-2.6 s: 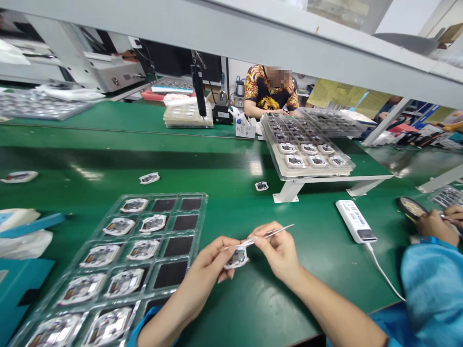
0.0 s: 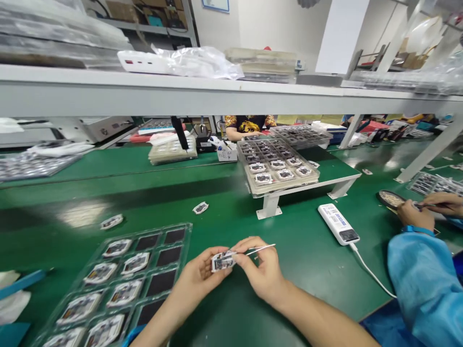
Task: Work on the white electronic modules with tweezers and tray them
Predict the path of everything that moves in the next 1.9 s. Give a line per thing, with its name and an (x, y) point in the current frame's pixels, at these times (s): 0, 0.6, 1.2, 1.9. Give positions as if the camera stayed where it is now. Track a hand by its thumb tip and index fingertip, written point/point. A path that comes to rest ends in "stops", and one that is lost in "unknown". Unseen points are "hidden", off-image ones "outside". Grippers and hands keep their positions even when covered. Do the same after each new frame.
white electronic module: (223, 260) (218, 280) (220, 280) (218, 275)
metal tweezers: (255, 251) (242, 258) (242, 260) (243, 252)
left hand: (231, 268)/(227, 252) (227, 288)/(229, 272) (230, 289)/(232, 272) (217, 267)/(223, 264)
right hand: (234, 256)/(234, 255) (225, 266)/(226, 267) (225, 266)/(225, 268) (229, 256)/(231, 258)

